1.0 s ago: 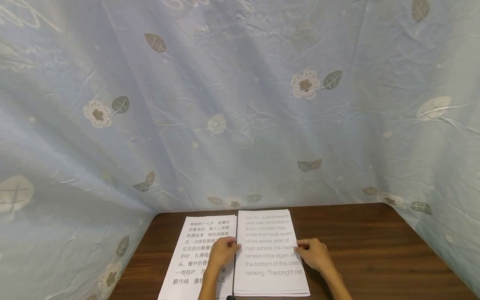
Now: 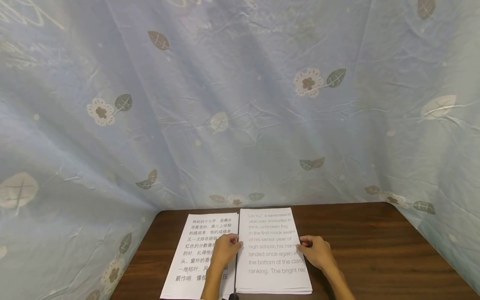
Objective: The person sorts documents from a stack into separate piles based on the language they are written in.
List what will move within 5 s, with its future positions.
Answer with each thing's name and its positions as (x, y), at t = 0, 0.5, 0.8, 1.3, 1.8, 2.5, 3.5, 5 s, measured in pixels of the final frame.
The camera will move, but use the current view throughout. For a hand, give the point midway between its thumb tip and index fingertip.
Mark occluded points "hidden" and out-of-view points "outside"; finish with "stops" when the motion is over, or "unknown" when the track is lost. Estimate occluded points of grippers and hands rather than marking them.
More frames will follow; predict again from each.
white sheet with English text: (271, 247) (271, 247) (270, 247) (271, 246) (275, 244) (296, 243) (323, 246) (340, 249)
left hand: (241, 238) (241, 239) (241, 236) (242, 236) (244, 235) (263, 236) (289, 237) (306, 241)
right hand: (298, 242) (296, 243) (295, 241) (296, 239) (302, 238) (324, 239) (352, 241) (368, 244)

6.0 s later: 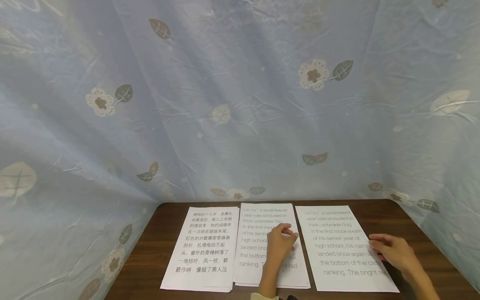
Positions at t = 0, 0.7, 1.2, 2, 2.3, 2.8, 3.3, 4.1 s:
left hand: (293, 229) (266, 228) (249, 228) (235, 229) (237, 231) (239, 235) (240, 235) (242, 231)
right hand: (368, 237) (331, 235) (311, 234) (301, 234) (301, 236) (298, 239) (297, 240) (293, 237)

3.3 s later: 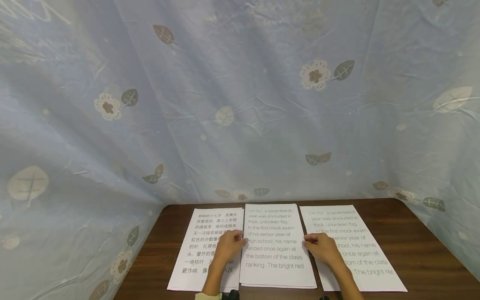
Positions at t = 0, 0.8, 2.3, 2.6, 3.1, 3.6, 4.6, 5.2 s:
white sheet with English text: (275, 242) (274, 243) (301, 237) (310, 238) (326, 239) (340, 241) (347, 243) (345, 244)
left hand: (245, 235) (248, 232) (269, 229) (277, 230) (292, 230) (304, 232) (312, 234) (312, 235)
right hand: (302, 240) (299, 237) (331, 234) (339, 234) (356, 235) (369, 237) (378, 239) (376, 240)

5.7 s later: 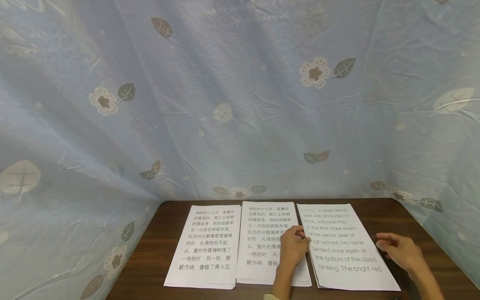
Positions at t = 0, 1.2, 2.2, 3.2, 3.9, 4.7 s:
left hand: (305, 232) (259, 226) (239, 229) (241, 234) (242, 234) (245, 231)
right hand: (375, 237) (326, 229) (305, 232) (300, 238) stops

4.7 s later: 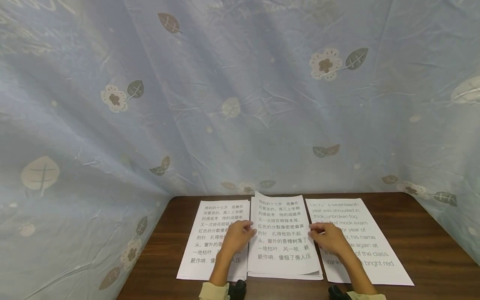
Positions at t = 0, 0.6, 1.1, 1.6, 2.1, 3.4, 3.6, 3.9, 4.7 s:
white sheet with Chinese text: (282, 235) (283, 232) (280, 228) (273, 226) (257, 227) (222, 232) (219, 233) stops
left hand: (254, 226) (254, 226) (250, 223) (242, 223) (226, 224) (193, 231) (190, 232) stops
right hand: (308, 230) (309, 230) (309, 227) (302, 227) (285, 231) (250, 234) (247, 235) stops

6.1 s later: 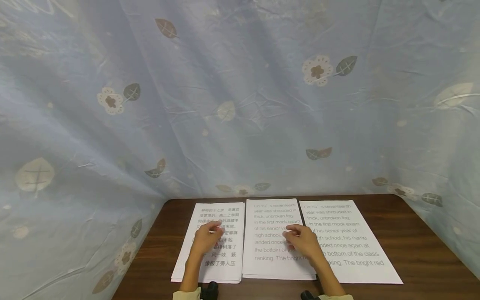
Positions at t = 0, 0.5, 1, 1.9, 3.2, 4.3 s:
left hand: (222, 225) (239, 223) (245, 224) (248, 230) (250, 225) (246, 223)
right hand: (284, 230) (299, 230) (307, 231) (304, 233) (301, 231) (305, 230)

